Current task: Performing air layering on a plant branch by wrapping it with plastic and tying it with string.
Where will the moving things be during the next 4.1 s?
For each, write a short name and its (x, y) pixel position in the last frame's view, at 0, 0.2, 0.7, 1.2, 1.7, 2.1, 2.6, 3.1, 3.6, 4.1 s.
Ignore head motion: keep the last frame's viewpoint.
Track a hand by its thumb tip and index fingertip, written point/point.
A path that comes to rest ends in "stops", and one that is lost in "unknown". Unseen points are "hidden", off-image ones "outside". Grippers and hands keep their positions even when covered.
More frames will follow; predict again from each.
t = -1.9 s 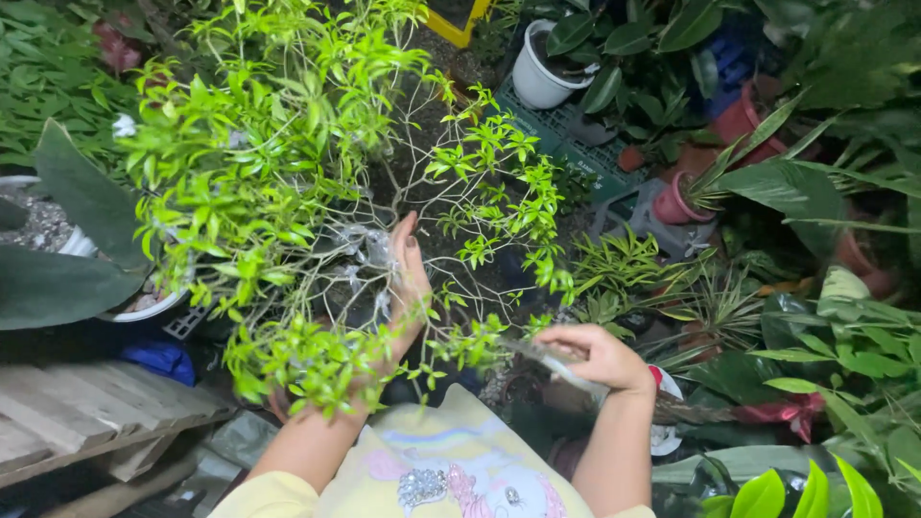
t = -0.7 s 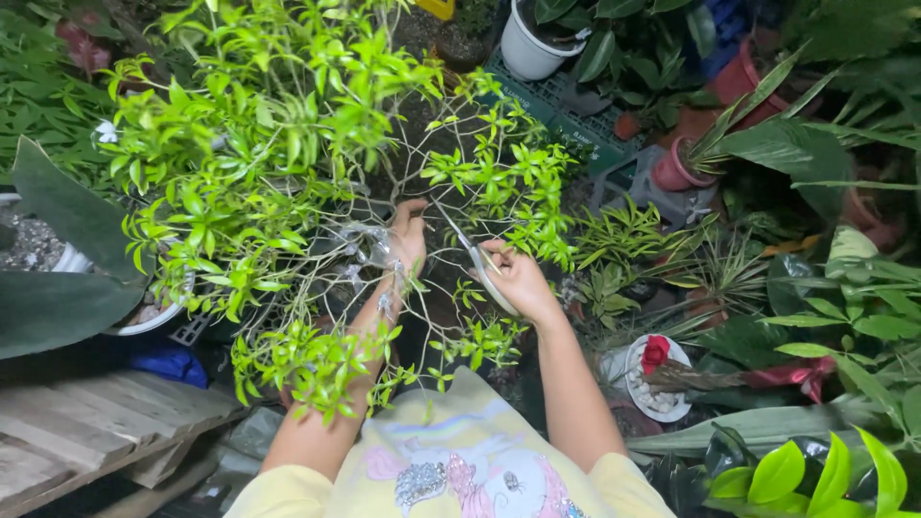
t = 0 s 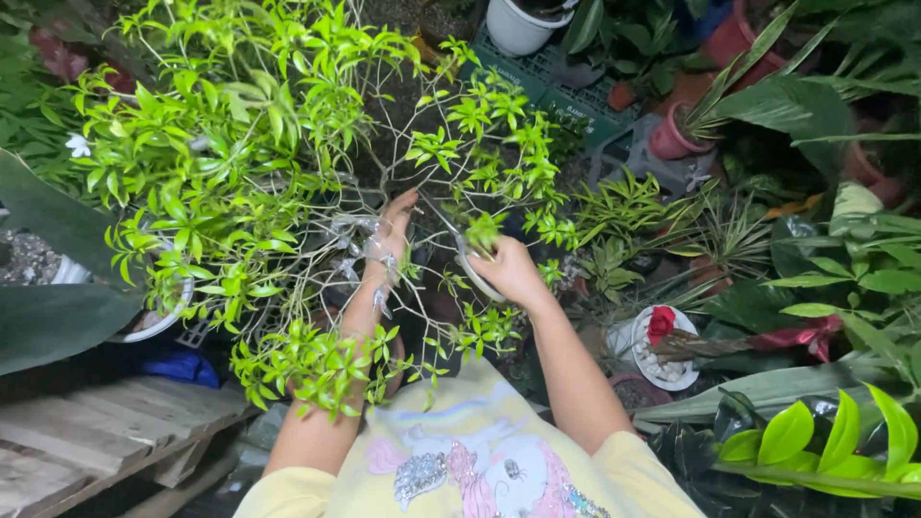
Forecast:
right hand: (464, 260)/(471, 238) (459, 258)/(467, 247) (463, 256)/(460, 250) (463, 260)/(459, 246) (461, 262)/(457, 251) (462, 265)/(466, 256) (464, 263)/(464, 250) (465, 258)/(465, 236) stops

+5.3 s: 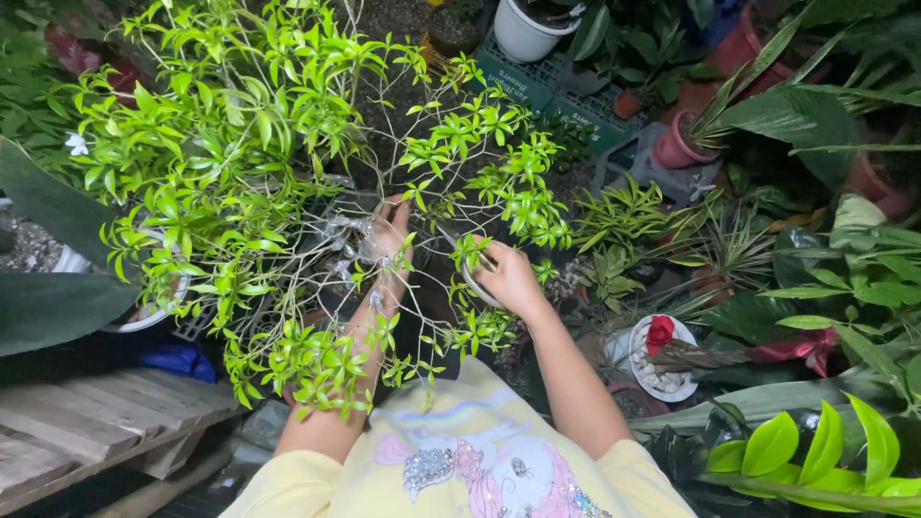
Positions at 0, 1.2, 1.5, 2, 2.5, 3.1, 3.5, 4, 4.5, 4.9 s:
metal pruning scissors: (465, 263) (459, 264) (452, 268) (451, 269) (465, 260) (486, 238) (478, 244) (488, 234) (491, 241) (490, 242)
left hand: (407, 204)/(406, 200) (407, 204)/(407, 200) (406, 206)/(406, 199) (408, 206)/(406, 201) (420, 209)/(411, 171) (345, 195)/(362, 170) (464, 228)/(449, 191) (436, 295)/(453, 261) (462, 253)/(444, 210) (373, 287)/(360, 272)
right hand: (470, 268)/(472, 238) (460, 269)/(465, 246) (452, 273)/(458, 254) (456, 271)/(460, 246) (467, 269)/(475, 241) (478, 241)/(477, 224) (479, 253)/(477, 233) stops

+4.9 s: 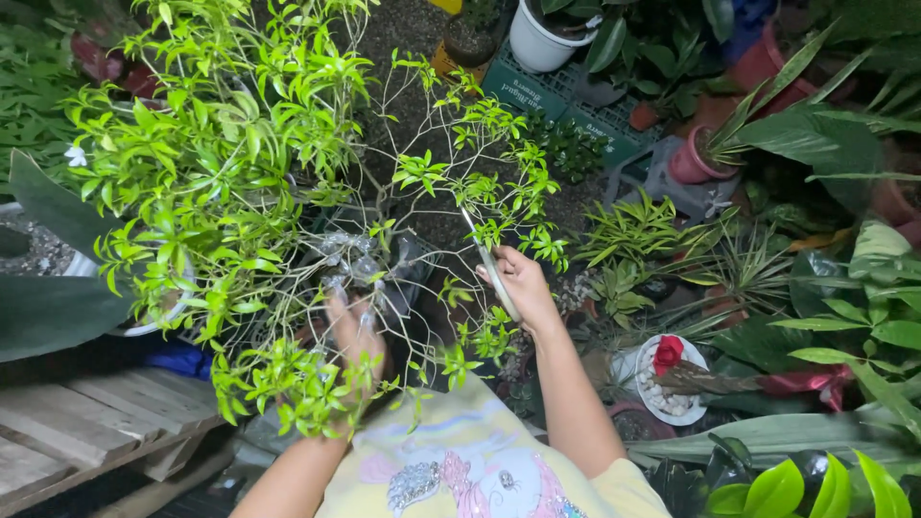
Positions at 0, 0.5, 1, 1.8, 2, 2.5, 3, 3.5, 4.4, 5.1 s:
metal pruning scissors: (486, 260) (477, 269) (468, 267) (466, 283) (460, 287) (451, 292) (445, 292) (447, 290) (447, 292) (456, 292)
left hand: (367, 301)/(355, 287) (422, 245)/(417, 213) (408, 219)/(410, 203) (416, 221)/(418, 212) (422, 229)/(419, 213) (425, 228)/(421, 222) (422, 229)/(417, 222) (420, 228)/(418, 220) (418, 219)/(414, 219) (412, 218)/(414, 210)
right hand: (478, 270)/(480, 253) (473, 277)/(473, 263) (462, 282)/(471, 267) (465, 292)/(468, 276) (458, 290)/(462, 281) (446, 291)/(458, 283) (446, 293)/(458, 290) (444, 290)/(457, 288) (450, 292)/(464, 281) (451, 289)/(460, 277)

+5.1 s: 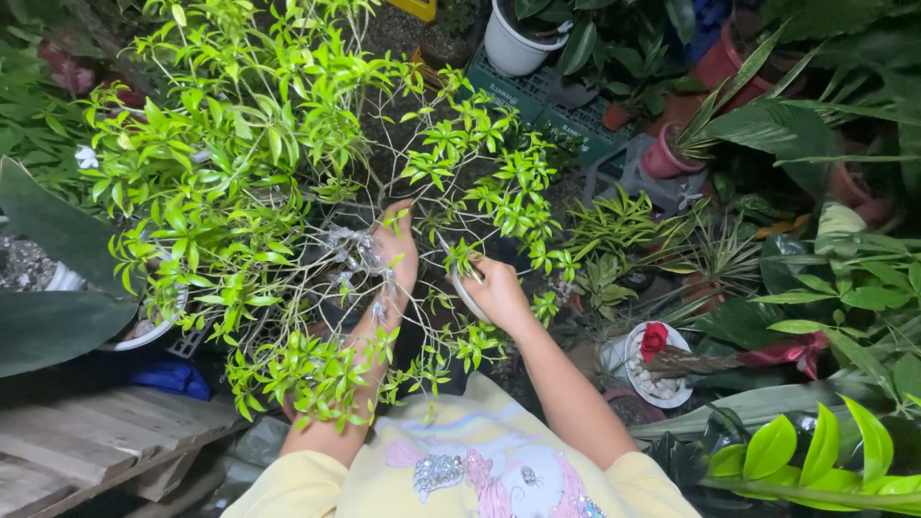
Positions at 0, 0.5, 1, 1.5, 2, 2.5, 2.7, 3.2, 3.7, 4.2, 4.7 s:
metal pruning scissors: (458, 279) (446, 277) (439, 280) (440, 281) (438, 282) (458, 253) (464, 231) (465, 221) stops
right hand: (453, 276)/(460, 264) (439, 274)/(445, 265) (430, 277)/(439, 267) (432, 279)/(445, 265) (430, 279)/(442, 262) (467, 266)/(454, 236) (480, 245)/(467, 217) (482, 240)/(470, 218) (473, 237)/(468, 214) stops

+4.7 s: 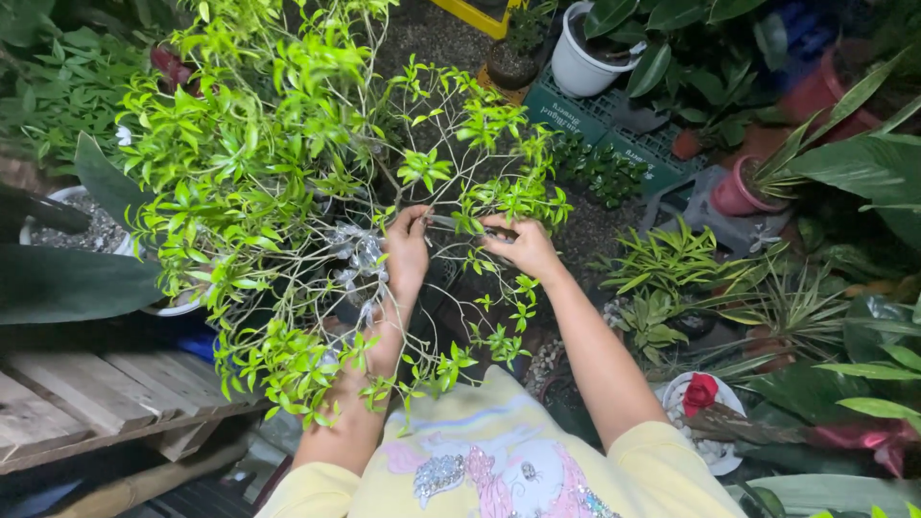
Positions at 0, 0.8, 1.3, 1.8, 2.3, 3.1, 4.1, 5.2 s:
metal pruning scissors: (479, 229) (487, 256) (589, 299) (450, 285) hidden hidden hidden hidden
right hand: (483, 243)/(481, 225) (496, 268)/(496, 251) (617, 312)/(588, 303) (458, 280)/(449, 269) (447, 265)/(445, 256) (498, 348)/(487, 346) (438, 207)/(438, 202) (432, 207)/(431, 204)

